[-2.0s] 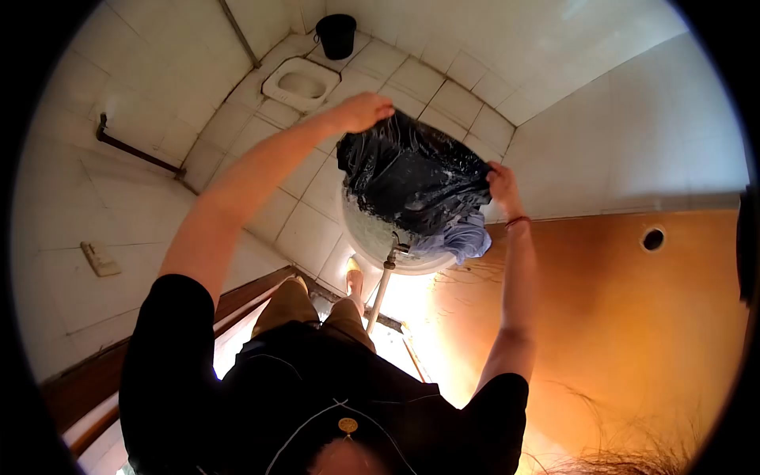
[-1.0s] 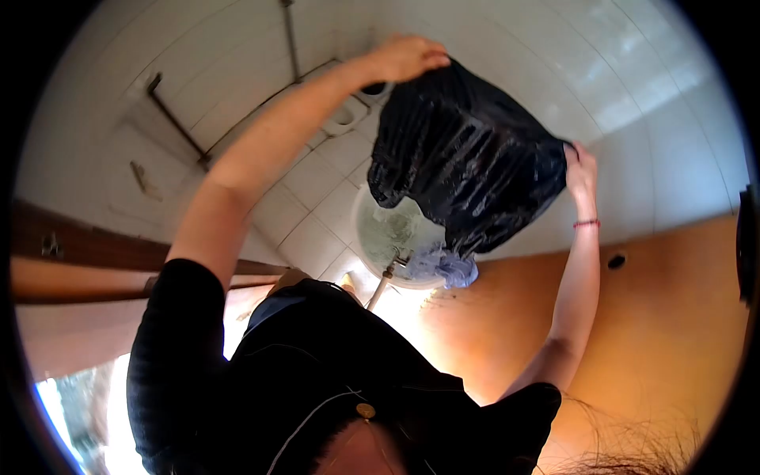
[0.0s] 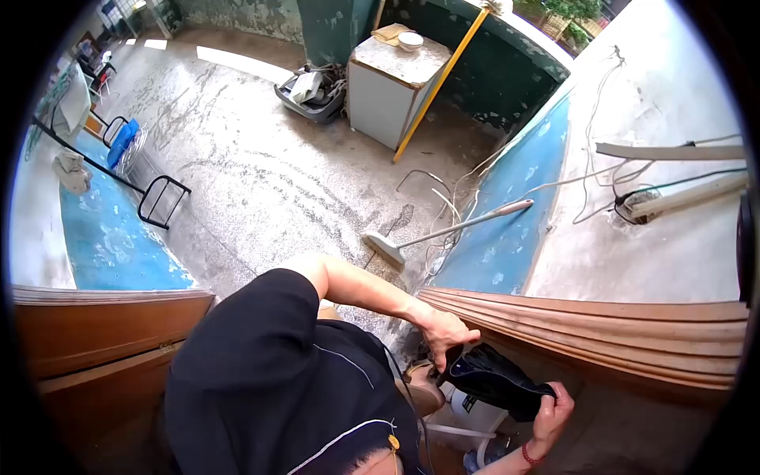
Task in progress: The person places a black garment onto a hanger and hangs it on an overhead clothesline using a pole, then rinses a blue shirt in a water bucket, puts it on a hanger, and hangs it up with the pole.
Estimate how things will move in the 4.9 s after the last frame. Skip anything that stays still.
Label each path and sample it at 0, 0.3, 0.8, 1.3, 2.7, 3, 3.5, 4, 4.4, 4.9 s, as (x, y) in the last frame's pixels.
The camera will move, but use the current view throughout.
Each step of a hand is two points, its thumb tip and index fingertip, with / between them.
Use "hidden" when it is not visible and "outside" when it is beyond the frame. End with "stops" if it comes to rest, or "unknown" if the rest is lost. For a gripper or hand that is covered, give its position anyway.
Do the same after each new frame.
black short-sleeved shirt: (496, 380) (342, 225) (225, 101) (191, 70) (139, 64) (128, 81) (114, 85) (117, 86) (118, 84) (124, 76)
wooden hanger with metal hook: hidden hidden hidden hidden (71, 88) (71, 88) (63, 92) (57, 103) (88, 70) (118, 56)
left hand: (444, 368)/(473, 343) (315, 222)/(324, 219) (192, 94)/(190, 83) (156, 65)/(149, 63) (121, 64)/(118, 64) (118, 77)/(119, 79) (103, 88)/(103, 91) (103, 90)/(103, 95) (105, 87)/(104, 91) (114, 75)/(111, 79)
right hand: (548, 395)/(544, 388) (376, 205)/(372, 203) (254, 70)/(256, 60) (233, 23)/(229, 24) (149, 50)/(149, 50) (101, 57)/(99, 58) (67, 86)/(66, 91) (61, 93)/(60, 98) (95, 61)/(92, 64) (120, 51)/(118, 53)

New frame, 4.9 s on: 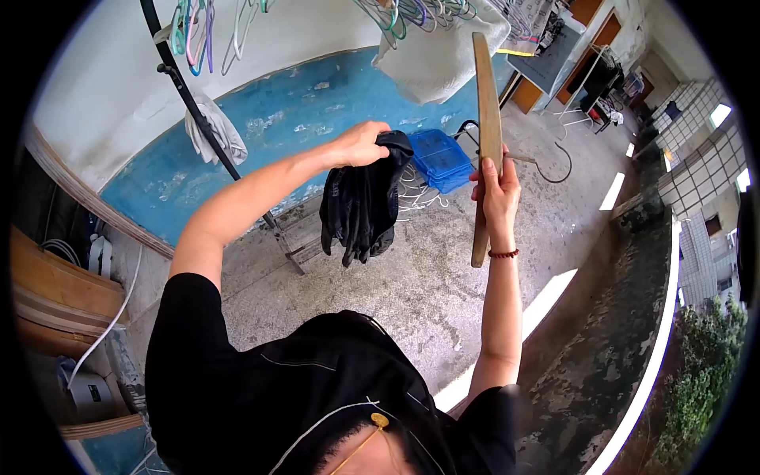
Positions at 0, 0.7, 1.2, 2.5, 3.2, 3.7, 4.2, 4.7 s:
black short-sleeved shirt: (362, 202) (465, 228) (570, 239) (625, 209) (643, 195) (639, 183) (645, 169) (652, 167)
wooden hanger with metal hook: (489, 145) (590, 276) (593, 252) (637, 203) (664, 201) (666, 185) (668, 187) (672, 174)
left hand: (385, 152)/(388, 140) (509, 184)/(498, 173) (606, 209)/(603, 195) (614, 176)/(618, 173) (627, 175)/(624, 175) (621, 159)/(619, 163) (637, 134)/(635, 136) (636, 138)/(635, 150)
right hand: (489, 159)/(493, 147) (599, 249)/(578, 266) (609, 230)/(591, 239) (642, 193)/(644, 201) (663, 196)/(663, 200) (662, 180)/(662, 185) (665, 184)/(665, 188) (670, 169)/(669, 174)

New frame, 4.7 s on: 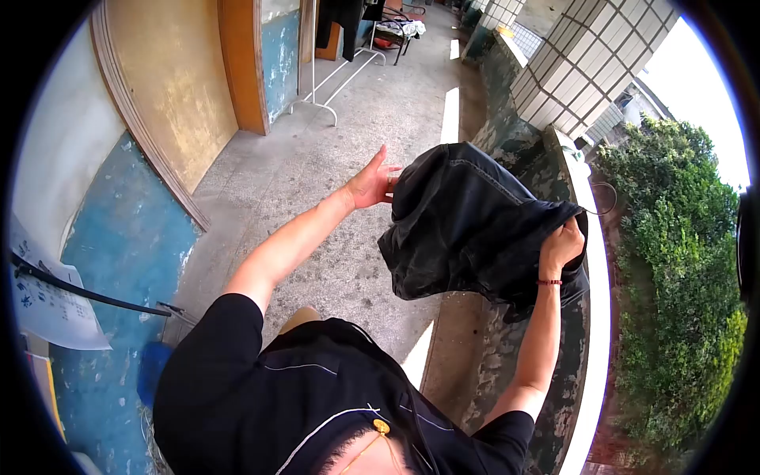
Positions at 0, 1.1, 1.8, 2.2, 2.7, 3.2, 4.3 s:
black short-sleeved shirt: (481, 226) (418, 74) (432, 49) (421, 42) (433, 30) (442, 26) (428, 22)
wooden hanger with metal hook: (575, 220) (450, 60) (435, 30) (410, 22) (411, 19) (427, 7) hidden
left hand: (382, 148)/(405, 170) (446, 78)/(450, 78) (435, 29)/(439, 30) (410, 21)/(414, 23) (413, 19)/(417, 21) (430, 9)/(433, 10) (423, 11)/(426, 12)
right hand: (563, 207)/(560, 216) (443, 60)/(447, 65) (466, 64)/(472, 61) (452, 45)/(452, 46) (462, 23)/(463, 23) (465, 28)/(465, 28) (435, 32)/(432, 34)

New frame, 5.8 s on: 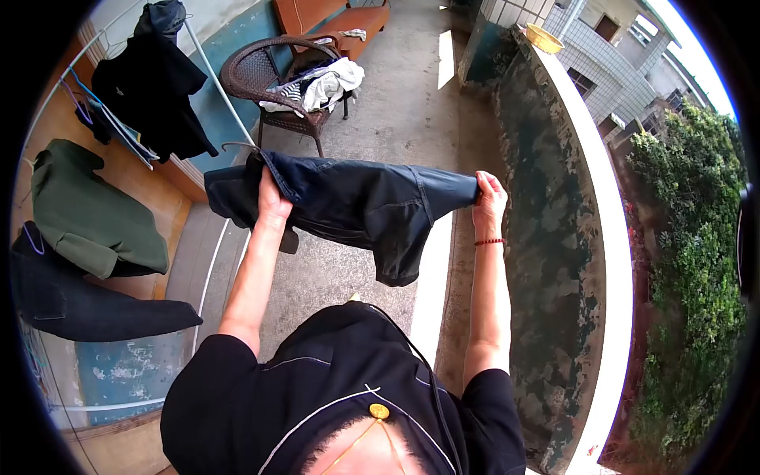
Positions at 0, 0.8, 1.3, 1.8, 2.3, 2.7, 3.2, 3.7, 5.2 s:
black short-sleeved shirt: (344, 202) (415, 86) (444, 59) (444, 9) outside outside outside outside outside
wooden hanger with metal hook: (261, 157) hidden hidden outside outside outside outside outside outside
left hand: (268, 163)/(283, 160) (356, 69)/(362, 69) (404, 40)/(411, 39) outside outside outside outside outside outside
right hand: (482, 175)/(481, 171) (509, 78)/(503, 77) (516, 62)/(512, 60) (504, 55)/(500, 56) (449, 23)/(443, 26) (451, 19)/(445, 19) (416, 11)/(416, 6) outside outside

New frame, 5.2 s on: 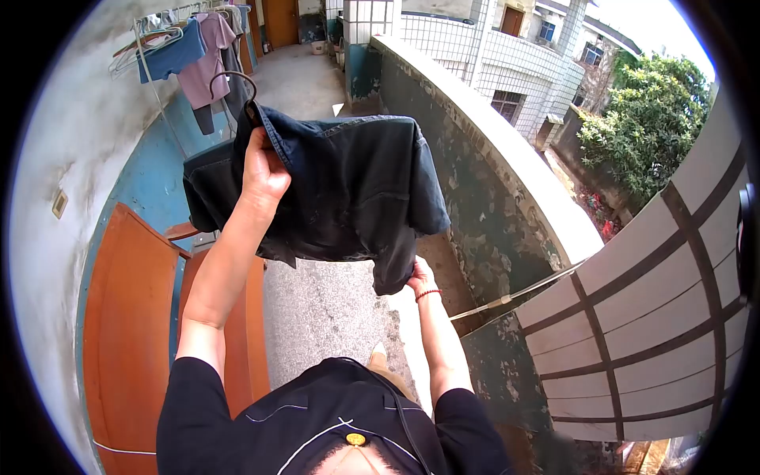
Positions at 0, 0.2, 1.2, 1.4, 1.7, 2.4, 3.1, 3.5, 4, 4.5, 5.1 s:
black short-sleeved shirt: (327, 190) (360, 154) (381, 118) (374, 121) (365, 119) (362, 131) (360, 129) (350, 121) (334, 136) (333, 131) (379, 126)
wooden hanger with metal hook: (253, 113) (299, 87) (367, 63) (377, 59) (384, 70) (373, 71) (368, 61) (383, 42) (394, 46) (383, 40) (409, 23)
metal forked clothes pole: (505, 299) (505, 299) (512, 220) (436, 165) (432, 158) (411, 135) (406, 145) (410, 125) (420, 126) (415, 124) (425, 123)
left hand: (267, 126)/(274, 124) (304, 103)/(313, 101) (364, 73)/(369, 73) (376, 69)/(377, 71) (380, 73)/(382, 74) (374, 91)/(380, 95) (362, 59)/(363, 60) (285, 105)/(263, 97) (255, 140)/(262, 138) (238, 150)/(245, 146) (303, 211)/(300, 212)
right hand: (411, 248)/(403, 247) (438, 243)/(436, 241) (497, 221)/(496, 228) (442, 187)/(440, 202) (434, 178)/(436, 193) (408, 146)/(415, 162) (401, 152)/(409, 168) (404, 135)/(411, 154) (415, 135)/(417, 153) (414, 129)/(414, 145) (425, 114)/(424, 132)

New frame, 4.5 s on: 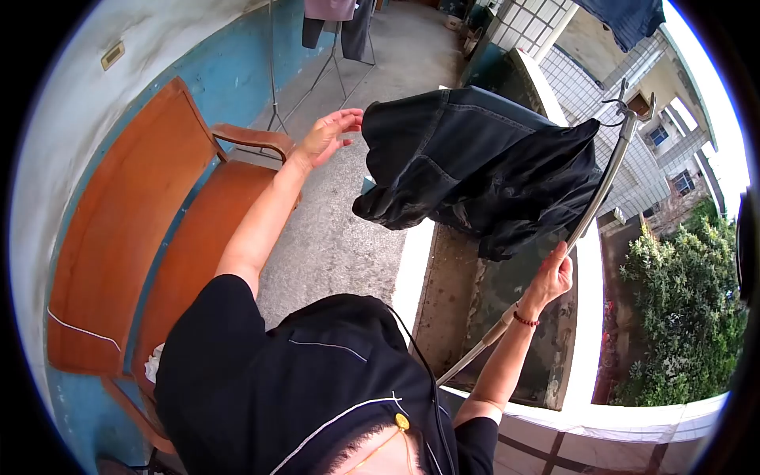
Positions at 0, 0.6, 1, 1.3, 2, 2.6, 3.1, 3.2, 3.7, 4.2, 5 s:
black short-sleeved shirt: (481, 172) (519, 189) (586, 166) (606, 139) (674, 48) hidden hidden hidden hidden hidden hidden
wooden hanger with metal hook: (603, 123) (642, 137) (695, 116) hidden hidden hidden hidden hidden hidden hidden hidden
metal forked clothes pole: (570, 243) (582, 256) (634, 233) (646, 214) (709, 184) hidden hidden hidden hidden hidden hidden
left hand: (352, 116)/(362, 112) (374, 201)/(372, 201) (504, 346)/(524, 312) (582, 298)/(579, 284) (723, 211)/(707, 195) (405, 136)/(418, 137) (348, 104)/(353, 110) (346, 102)/(351, 109) (366, 104)/(371, 112) (393, 126)/(398, 135) (427, 121)/(433, 129)
right hand: (565, 245)/(551, 259) (588, 245)/(572, 258) (636, 223)/(623, 236) (670, 195)/(662, 200) (529, 301)/(523, 311) unknown

